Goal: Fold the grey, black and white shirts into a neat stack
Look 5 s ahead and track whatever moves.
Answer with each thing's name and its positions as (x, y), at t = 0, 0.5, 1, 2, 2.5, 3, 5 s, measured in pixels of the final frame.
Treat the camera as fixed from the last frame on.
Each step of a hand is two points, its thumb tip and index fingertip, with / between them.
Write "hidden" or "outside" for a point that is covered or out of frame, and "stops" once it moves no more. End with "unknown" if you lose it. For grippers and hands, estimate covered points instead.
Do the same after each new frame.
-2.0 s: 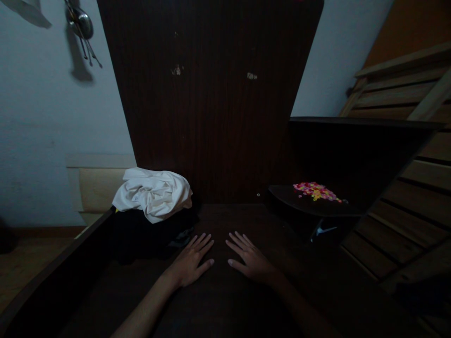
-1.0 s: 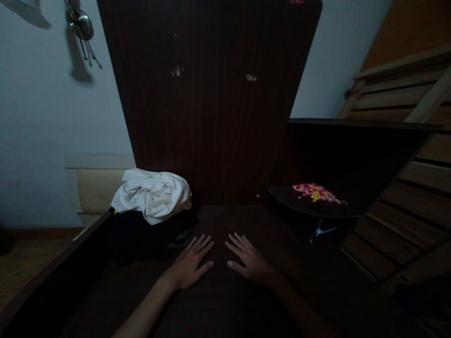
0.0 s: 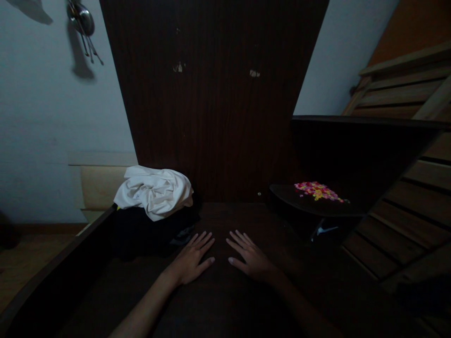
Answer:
white T-shirt: (155, 192) (155, 192) (155, 192) (155, 192) (155, 192) (150, 187) (220, 230)

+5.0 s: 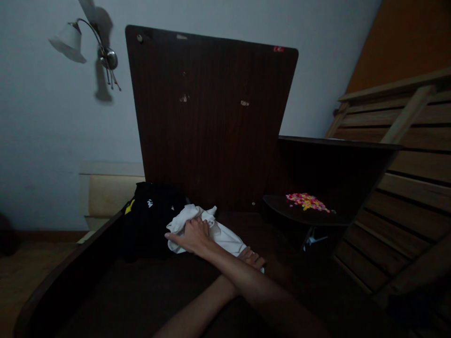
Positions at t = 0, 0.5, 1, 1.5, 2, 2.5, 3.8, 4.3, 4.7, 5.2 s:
white T-shirt: (215, 235) (223, 232) (232, 239) (226, 224) (222, 232) (222, 241) (226, 239) (194, 266) (200, 258) (211, 256)
left hand: (261, 274)/(265, 264) (221, 248)/(225, 247) (212, 236)/(212, 231) (172, 197)/(175, 198) (172, 195)/(172, 198) (198, 205)/(200, 207) (197, 212)/(200, 211) (193, 196)/(194, 195) (193, 203)/(192, 198) (197, 208)/(191, 206)
right hand: (171, 237)/(183, 225) (228, 205)/(226, 203) (240, 206)/(240, 209) (254, 191)/(253, 200) (250, 206)/(250, 205) (213, 222)/(209, 213) (231, 224)/(231, 218) unknown

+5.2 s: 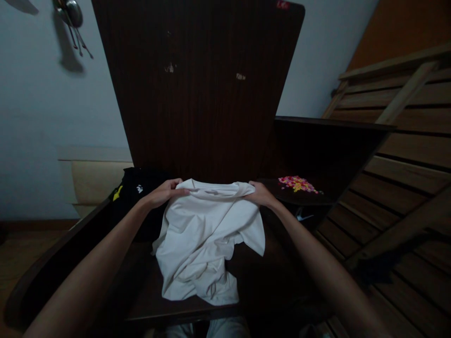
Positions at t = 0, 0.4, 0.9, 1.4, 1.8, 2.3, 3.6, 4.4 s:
white T-shirt: (205, 238) (205, 235) (203, 232) (202, 235) (197, 232) (201, 242) (205, 242) (206, 242)
left hand: (190, 193)/(183, 191) (181, 191)/(171, 190) (177, 175)/(167, 183) (169, 183)/(161, 190) (153, 175)/(148, 178) (166, 183)/(154, 187) (204, 215)/(196, 205) (169, 237)/(162, 250)
right hand: (242, 197)/(248, 192) (245, 190)/(253, 191) (245, 188)/(250, 198) (244, 189)/(250, 199) (251, 192)/(256, 197) (246, 205)/(248, 210) (234, 216)/(239, 208) (242, 234)/(250, 245)

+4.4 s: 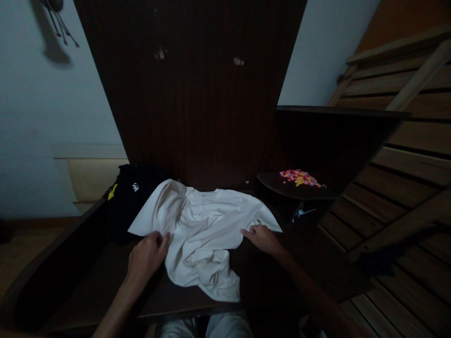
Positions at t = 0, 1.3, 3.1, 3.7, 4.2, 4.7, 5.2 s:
white T-shirt: (205, 238) (203, 245) (200, 250) (199, 250) (199, 251) (208, 254) (210, 259)
left hand: (167, 235)/(161, 247) (155, 235)/(159, 234) (141, 170)/(138, 170) (138, 167)/(140, 166) (213, 209)/(207, 207) (215, 218)/(207, 205) (215, 231)/(208, 213)
right hand: (242, 230)/(250, 240) (257, 212)/(257, 202) (255, 235)/(249, 215) (257, 233)/(252, 214) (259, 239)/(253, 212) (273, 254)/(259, 228) (253, 219)/(254, 212)

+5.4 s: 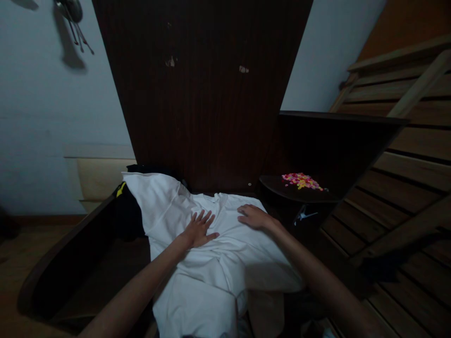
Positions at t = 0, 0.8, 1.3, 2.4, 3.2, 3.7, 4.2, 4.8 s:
left hand: (219, 234)/(215, 216) (208, 209)/(204, 203) (212, 207)/(203, 198) (179, 221)/(177, 223) (151, 202)/(156, 207) (137, 195)/(125, 185) (188, 227)/(185, 221) (166, 230)/(163, 231)
right hand: (239, 218)/(236, 210) (231, 211)/(237, 202) (230, 206)/(235, 199) (230, 206)/(234, 198) (230, 206)/(233, 198) (230, 206)/(233, 198) (230, 205)/(233, 198) (188, 199)/(188, 190)

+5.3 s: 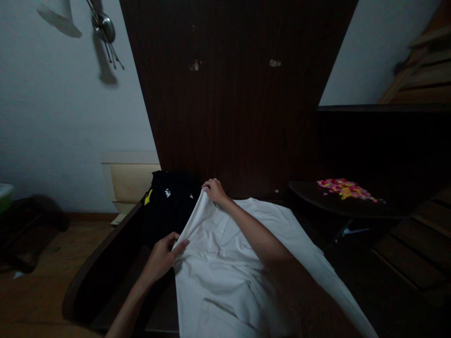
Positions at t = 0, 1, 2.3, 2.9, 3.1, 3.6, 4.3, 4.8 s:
white T-shirt: (238, 268) (218, 261) (223, 265) (221, 263) (222, 262) (224, 260) (225, 263) (219, 266)
left hand: (189, 241)/(184, 248) (163, 218)/(160, 224) (214, 222)/(210, 207) (220, 213)/(221, 205) (222, 213)/(224, 208) (237, 219)/(233, 209) (235, 220)/(233, 209) (283, 235)/(272, 224)
right hand: (204, 189)/(201, 190) (189, 182)/(183, 170) (247, 216)/(251, 206) (248, 220)/(253, 210) (249, 219)/(253, 210) (242, 213)/(247, 205) (281, 213)/(280, 215) (259, 207)/(254, 204)

